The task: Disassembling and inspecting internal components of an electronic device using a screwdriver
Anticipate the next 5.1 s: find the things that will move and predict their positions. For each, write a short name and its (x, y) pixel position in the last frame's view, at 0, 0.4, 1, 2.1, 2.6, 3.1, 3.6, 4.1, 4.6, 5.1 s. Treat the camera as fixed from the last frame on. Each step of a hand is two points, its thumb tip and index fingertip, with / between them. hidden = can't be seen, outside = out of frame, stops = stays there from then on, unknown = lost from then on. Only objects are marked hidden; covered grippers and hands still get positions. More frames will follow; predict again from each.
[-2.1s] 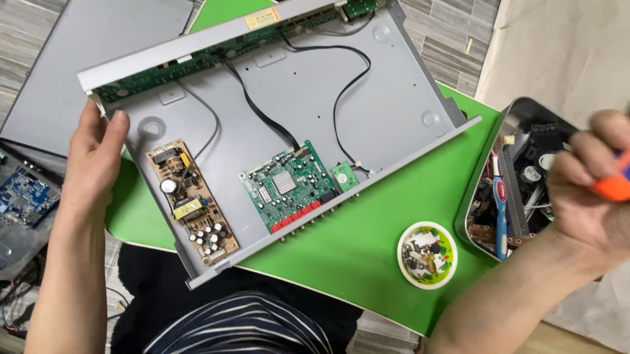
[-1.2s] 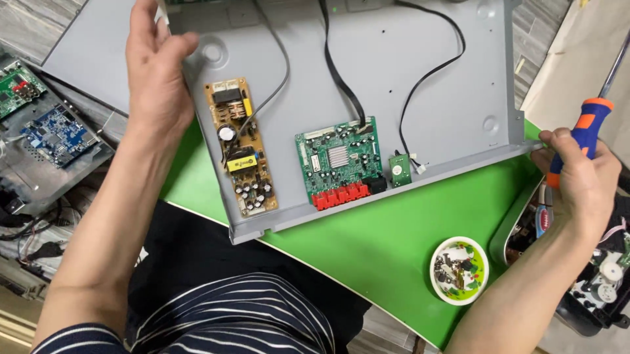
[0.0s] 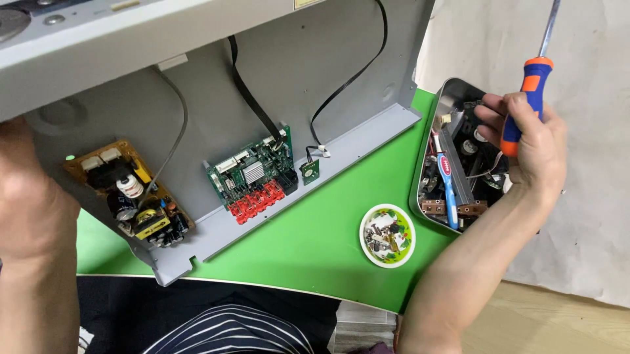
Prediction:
open grey metal device chassis: (236, 123) (221, 114) (198, 108) (192, 102) (211, 94) stops
blue and orange screwdriver: (537, 69) (537, 69) (583, 81) (555, 116) (543, 123) (535, 129) (567, 239) (487, 345) (456, 316) (429, 270)
left hand: (36, 120)/(38, 92) outside/(20, 71) (40, 104)/(17, 62) (49, 76)/outside (170, 197)/(169, 183) (211, 227)/(194, 197) (208, 217)/(199, 202) (207, 212)/(199, 197) (209, 219)/(199, 202) (213, 222)/(199, 203)
right hand: (515, 94)/(507, 97) (518, 99)/(507, 100) (553, 108)/(544, 107) (537, 156)/(536, 146) (533, 170)/(529, 149) (532, 176)/(549, 162) (537, 287)/(552, 257) outside outside/(471, 340) (433, 316)/(448, 297)

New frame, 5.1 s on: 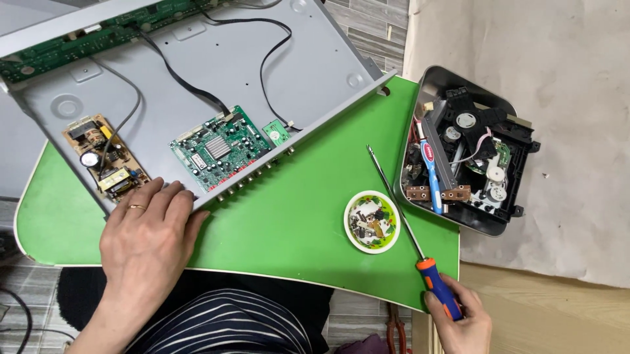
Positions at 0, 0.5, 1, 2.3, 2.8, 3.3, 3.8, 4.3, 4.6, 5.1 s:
blue and orange screwdriver: (421, 256) (423, 233) stops
blue and white toothbrush: (429, 159) (429, 159) (429, 159) (429, 159) (429, 159) (486, 130) (465, 138) stops
small brown and green circuit board: hidden hidden hidden hidden hidden hidden (407, 150) (407, 150) (419, 141) (444, 122)
right hand: (428, 302)/(442, 282) (445, 268)/(465, 248) (438, 175)/(463, 139) (503, 156)/(504, 142) (429, 148)/(448, 148) (467, 134)/(485, 130) (421, 150)/(421, 140) (415, 148)/(417, 130) (413, 148)/(417, 133) (452, 123)/(452, 118)

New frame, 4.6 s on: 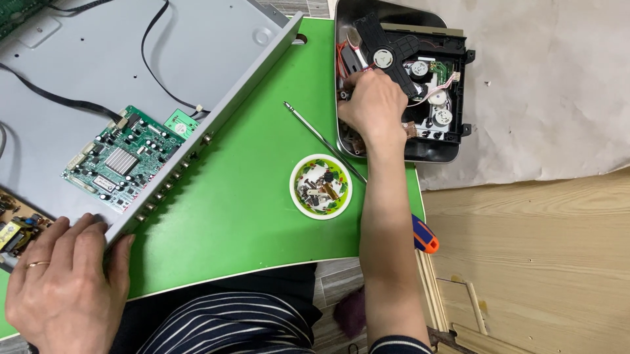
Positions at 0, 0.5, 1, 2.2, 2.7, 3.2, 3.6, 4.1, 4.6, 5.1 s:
small brown and green circuit board: (348, 99) (365, 72) (357, 41) (441, 74) (402, 104) stops
black switch with red wires: (345, 86) (345, 86) (345, 86) (345, 86) (368, 74) (392, 61) (433, 49) (389, 67) stops
long brown button circuit board: (386, 137) (386, 137) (386, 137) (386, 137) (386, 137) (386, 137) (386, 137) (361, 148) (367, 108) (384, 90)
left hand: (115, 239)/(99, 230) (115, 239)/(98, 229) (111, 241)/(97, 233) (118, 238)/(102, 227) (120, 245)/(98, 234) (120, 241)/(99, 233) (118, 244)/(97, 234) (118, 248)/(100, 236) (119, 247)/(100, 237) (119, 253)/(103, 240)
right hand: (349, 107)/(349, 89) (376, 70)/(375, 64) (371, 62)/(380, 42) (445, 89)/(456, 70) (355, 124)/(347, 107) (412, 63)/(409, 51) (440, 65)/(446, 53) (363, 140)/(360, 128) (384, 96)/(382, 87) (406, 72)/(409, 70)

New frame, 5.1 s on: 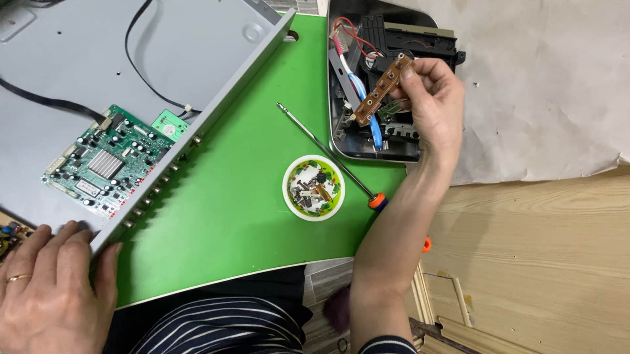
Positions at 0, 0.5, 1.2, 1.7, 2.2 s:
black switch with red wires: (382, 63) (382, 63) (382, 63) (382, 63) (428, 61)
long brown button circuit board: (382, 89) (445, 77) (405, 94) (400, 96) (400, 96)
left hand: (103, 252)/(86, 239) (116, 272)/(83, 255) (121, 279)/(85, 229) (54, 213)/(37, 166) (71, 145)/(51, 111)
right hand: (403, 71)/(406, 70) (470, 81)/(472, 82) (436, 98)/(433, 89) (436, 92)/(434, 75) (442, 83)/(441, 77)

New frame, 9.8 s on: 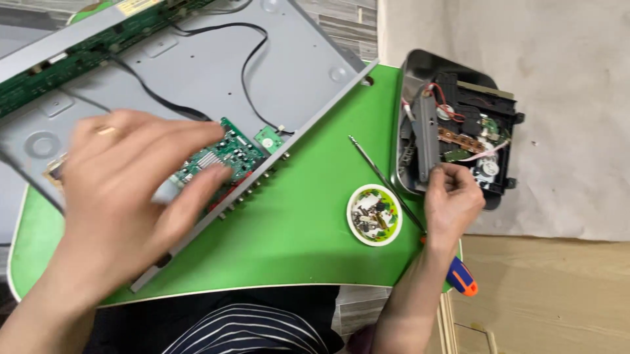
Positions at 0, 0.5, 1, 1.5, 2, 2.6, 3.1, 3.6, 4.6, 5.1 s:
open grey metal device chassis: (182, 118) (182, 118) (197, 128) (207, 117) (191, 117) (183, 127) (179, 126) (177, 119) stops
grey metal bracket strip: (426, 136) (418, 144) (410, 141) (402, 138) (402, 138) (402, 138) (402, 138) (402, 138) hidden hidden
left hand: (222, 176)/(212, 141) (258, 200)/(250, 153) outside outside outside outside outside outside (9, 70)/outside (184, 253)/(154, 216)
right hand: (440, 173)/(440, 171) (434, 174)/(432, 168) (371, 160)/(387, 133) (308, 143)/(340, 88) (306, 158)/(307, 123) (311, 162)/(310, 136) (314, 165)/(310, 119) (304, 162)/(303, 130) (369, 149)/(375, 133) (387, 149)/(396, 113)

